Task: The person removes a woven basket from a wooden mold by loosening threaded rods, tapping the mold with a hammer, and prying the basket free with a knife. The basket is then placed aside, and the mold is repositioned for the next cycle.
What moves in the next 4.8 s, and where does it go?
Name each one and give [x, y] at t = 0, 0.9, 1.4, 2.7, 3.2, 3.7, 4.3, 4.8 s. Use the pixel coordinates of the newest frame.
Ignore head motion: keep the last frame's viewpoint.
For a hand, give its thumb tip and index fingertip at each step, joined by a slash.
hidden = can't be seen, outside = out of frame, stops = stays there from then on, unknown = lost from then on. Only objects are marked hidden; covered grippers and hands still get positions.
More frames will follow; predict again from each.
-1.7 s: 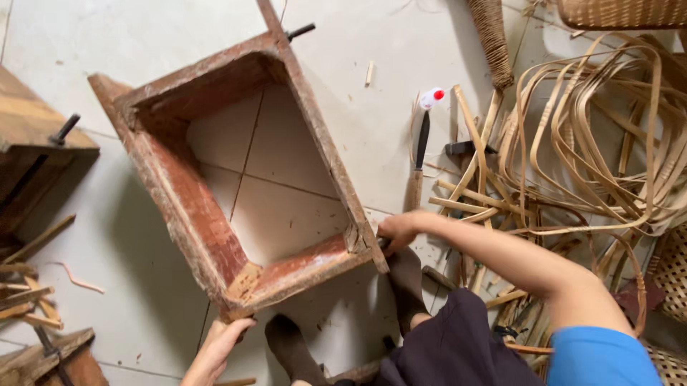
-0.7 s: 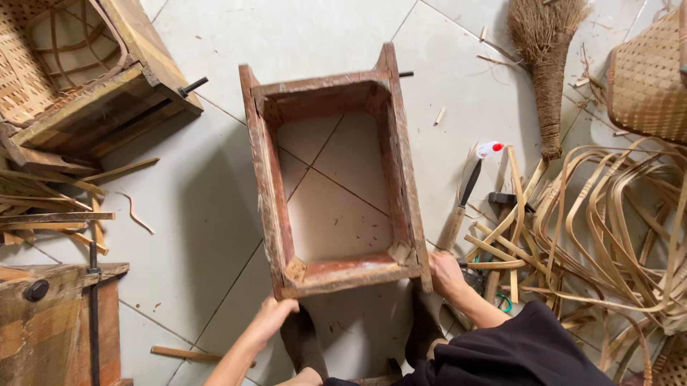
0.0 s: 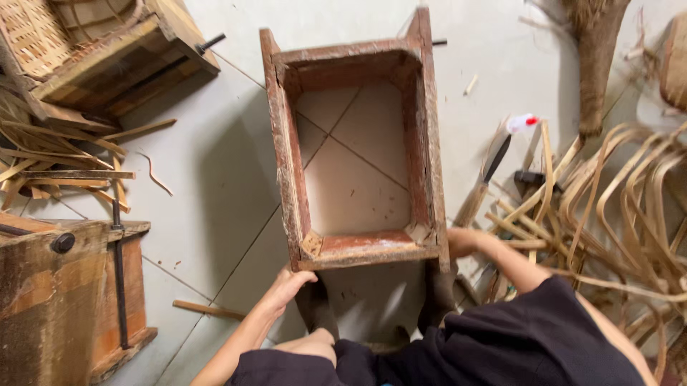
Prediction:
reddish-brown wooden mold frame: [355, 155] [355, 164] [358, 171] [373, 155] [359, 170] [341, 185] [344, 187] [355, 191]
black metal socket wrench: hidden hidden hidden hidden [487, 192] [468, 63] hidden hidden
left hand: [313, 278]/[313, 267] [311, 290]/[310, 276] [314, 301]/[310, 281] [323, 283]/[314, 260] [271, 210]/[260, 190] [269, 72]/[274, 81] [267, 80]/[273, 87] [280, 75]/[284, 82]
right hand: [441, 254]/[437, 251] [449, 261]/[444, 250] [453, 283]/[458, 280] [449, 258]/[444, 250] [485, 211]/[488, 202] [437, 60]/[428, 45] [411, 86]/[414, 82] [405, 67]/[416, 62]

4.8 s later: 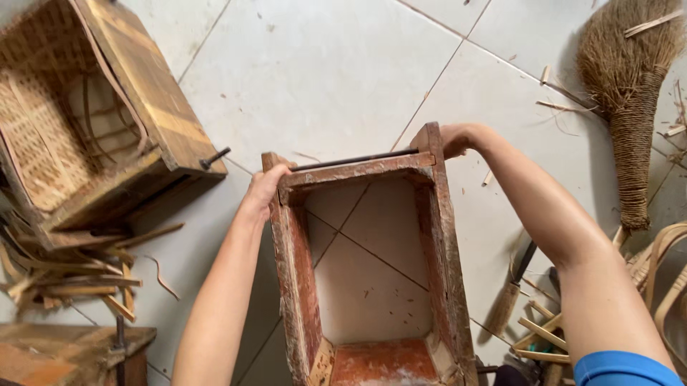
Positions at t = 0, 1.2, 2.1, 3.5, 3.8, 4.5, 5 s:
reddish-brown wooden mold frame: [370, 281] [380, 265] [377, 271] [377, 274] [372, 274] [362, 271] [358, 264]
black metal socket wrench: hidden [482, 136] [483, 138] [481, 137] [487, 139] [531, 385] [476, 384]
left hand: [288, 167]/[293, 172] [297, 156]/[298, 162] [298, 190]/[281, 167] [294, 193]/[283, 179] [295, 196]/[283, 179] [282, 264]/[270, 222] [278, 253]/[291, 243]
right hand: [417, 149]/[428, 141] [433, 143]/[434, 136] [428, 145]/[447, 144] [436, 135]/[435, 127] [422, 148]/[434, 150] [506, 381]/[502, 372] outside/[455, 369]

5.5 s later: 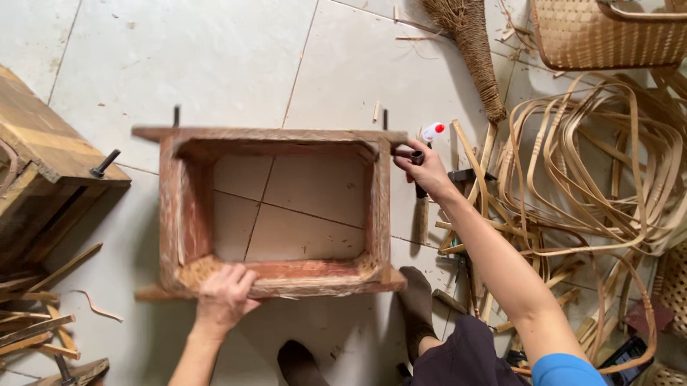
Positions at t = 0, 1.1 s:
reddish-brown wooden mold frame: [275, 212] [278, 231]
black metal socket wrench: [414, 158] [427, 272]
left hand: [262, 302]/[253, 275] [308, 316]/[295, 299]
right hand: [401, 164]/[401, 148] [420, 273]/[430, 254]

